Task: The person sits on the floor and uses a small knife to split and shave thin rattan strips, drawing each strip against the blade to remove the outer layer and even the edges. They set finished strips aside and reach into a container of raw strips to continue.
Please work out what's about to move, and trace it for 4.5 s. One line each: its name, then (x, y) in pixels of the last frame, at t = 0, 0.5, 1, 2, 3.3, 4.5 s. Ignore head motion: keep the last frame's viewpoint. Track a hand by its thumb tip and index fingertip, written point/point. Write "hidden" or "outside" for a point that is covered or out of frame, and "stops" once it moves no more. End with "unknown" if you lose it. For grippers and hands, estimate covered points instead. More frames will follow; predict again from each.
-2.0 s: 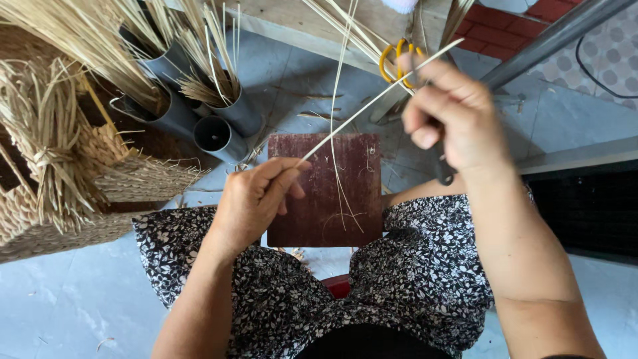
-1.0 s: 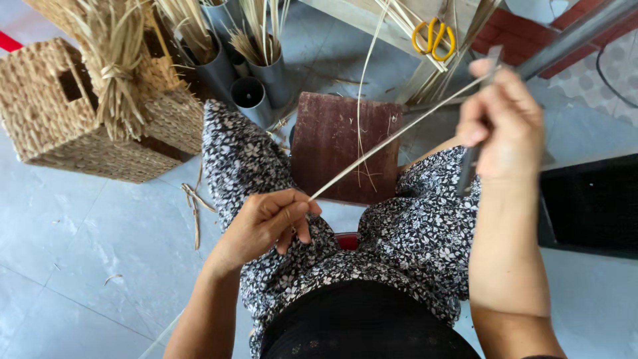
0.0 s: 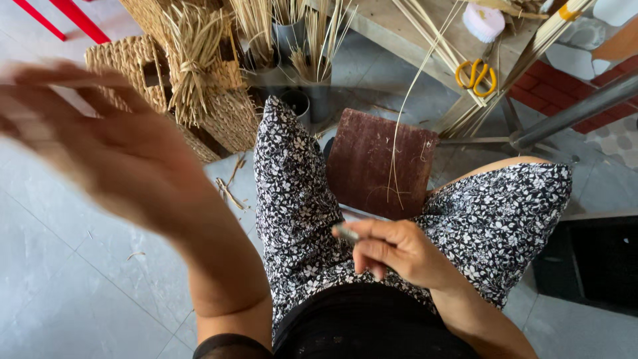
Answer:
small black-handled knife: (364, 242) (405, 213) (431, 211) (484, 201) (416, 221) (409, 221)
thin rattan strip: (150, 88) (402, 176) (432, 173) (418, 197) (402, 186) (400, 185)
left hand: (93, 106)/(72, 94) (358, 188)/(364, 183) (352, 202)/(358, 190) (316, 243)/(325, 238) (381, 210)/(387, 204) (373, 214)/(383, 215)
right hand: (361, 244)/(339, 227) (403, 192)/(392, 170) (427, 192)/(421, 168) (487, 177)/(476, 164) (411, 206)/(411, 183) (405, 216)/(400, 195)

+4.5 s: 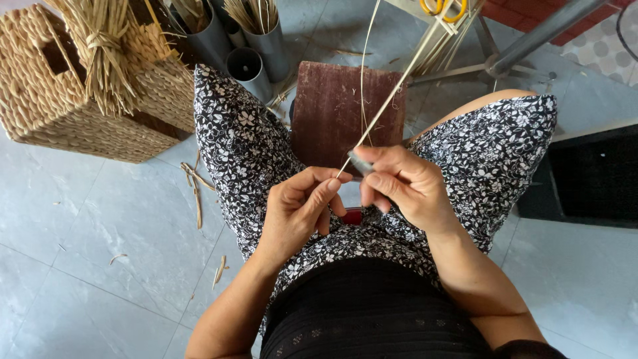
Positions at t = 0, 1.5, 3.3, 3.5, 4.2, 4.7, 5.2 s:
small black-handled knife: (377, 182) (368, 203) (402, 166) (387, 170) (393, 177) (380, 181) (383, 189)
thin rattan strip: (361, 142) (345, 141) hidden hidden (356, 162) (366, 156) (360, 168)
left hand: (335, 182)/(348, 179) (331, 167)/(342, 171) unknown
right hand: (373, 177)/(363, 154) (358, 194)/(342, 183) (390, 145)/(380, 119) (378, 149)/(364, 118) (383, 160)/(371, 143) (374, 171)/(368, 148) (377, 174)/(380, 151)

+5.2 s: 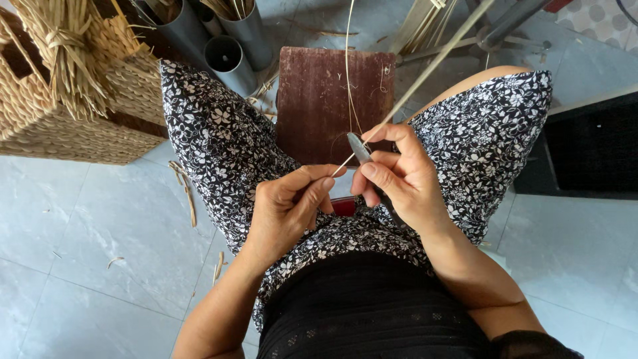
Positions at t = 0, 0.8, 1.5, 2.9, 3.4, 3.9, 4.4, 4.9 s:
small black-handled knife: (375, 179) (401, 164) (379, 185) (492, 130) (404, 165) (484, 124) (380, 177) (369, 181)
thin rattan strip: (349, 160) (353, 159) (365, 154) (344, 168) (361, 158) (349, 151) (360, 141) (363, 141)
left hand: (330, 182)/(342, 171) (323, 186)/(339, 179) (323, 188)/(337, 183) (306, 195)/(316, 197) (318, 191)/(330, 188) (296, 189)/(308, 189) (313, 183)/(326, 179) (314, 186)/(325, 184)
right hand: (367, 165)/(369, 140) (402, 143)/(400, 124) (369, 169)/(353, 150) (509, 100)/(502, 85) (399, 142)/(383, 131) (497, 97)/(491, 73) (369, 155)/(354, 140) (359, 161)/(344, 152)

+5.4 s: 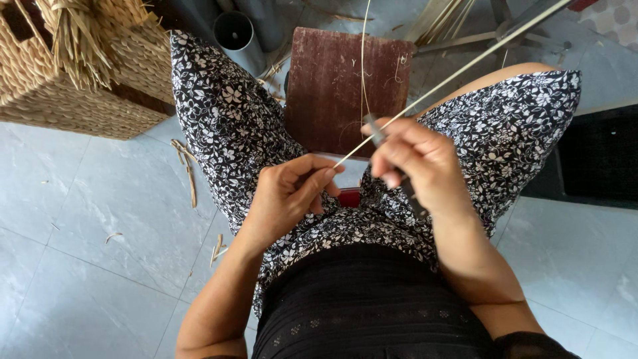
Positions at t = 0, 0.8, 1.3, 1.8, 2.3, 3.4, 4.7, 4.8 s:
small black-handled knife: (396, 167) (397, 167) (370, 180) (420, 149) (381, 207) (414, 159) (496, 126) (504, 123)
thin rattan strip: (381, 130) (382, 133) (369, 136) (385, 129) (247, 84) (386, 126) (334, 171) (332, 156)
left hand: (329, 171)/(340, 168) (327, 174)/(337, 176) (327, 174)/(337, 174) (317, 174)/(328, 177) (271, 115)/(272, 94) (328, 162)/(333, 152) (301, 191)/(311, 188) (301, 188)/(312, 188)
right hand: (388, 144)/(372, 131) (384, 147)/(369, 133) (361, 165)/(346, 153) (419, 123)/(402, 110) (367, 189)/(347, 186) (409, 137)/(395, 111) (518, 91)/(508, 76) (522, 88)/(512, 71)

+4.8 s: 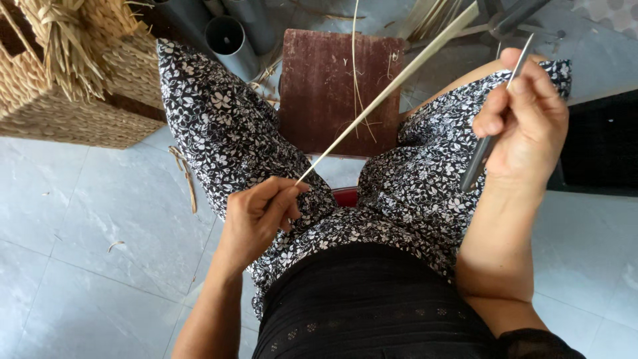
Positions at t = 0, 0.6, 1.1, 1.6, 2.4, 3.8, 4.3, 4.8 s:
small black-handled knife: (495, 115) (371, 180) (395, 165) (440, 139) (464, 66) hidden hidden hidden
thin rattan strip: (324, 156) (357, 145) (352, 157) (337, 170) (408, 63) outside hidden hidden
left hand: (295, 190)/(306, 189) (319, 187)/(332, 184) (310, 195)/(324, 200) (293, 202)/(306, 209) (305, 126)/(316, 117) outside unknown
right hand: (512, 79)/(501, 62) (357, 165)/(340, 155) (386, 142)/(370, 134) (443, 109)/(428, 103) (458, 32)/(448, 48) outside unknown

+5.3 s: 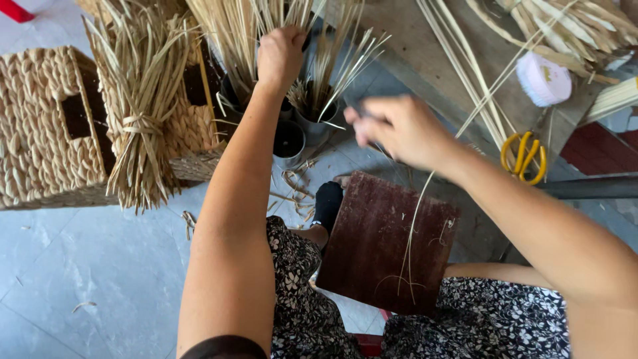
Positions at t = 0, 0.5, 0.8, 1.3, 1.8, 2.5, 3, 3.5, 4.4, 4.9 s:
small black-handled knife: (373, 130) (452, 202) (555, 161) (536, 159) (543, 157) (506, 172) (461, 182) (460, 178) outside outside
thin rattan strip: (462, 132) (462, 132) (462, 132) (451, 180) (460, 188) (487, 212) (489, 208) hidden outside outside
thin rattan strip: hidden hidden hidden (464, 161) (445, 170) (441, 170) (435, 168) (414, 154) stops
left hand: (302, 28)/(303, 28) (302, 38)/(296, 37) (300, 48)/(290, 45) (421, 193)/(407, 182) (412, 175)/(405, 176) (431, 179)/(431, 182) (426, 168)/(431, 168) (428, 184)/(450, 176) outside outside
right hand: (360, 124)/(358, 131) (441, 207)/(421, 187) (553, 141)/(535, 116) (529, 139)/(517, 130) (537, 136)/(523, 132) (489, 151)/(482, 152) (441, 164)/(442, 170) (451, 153)/(445, 158) outside outside

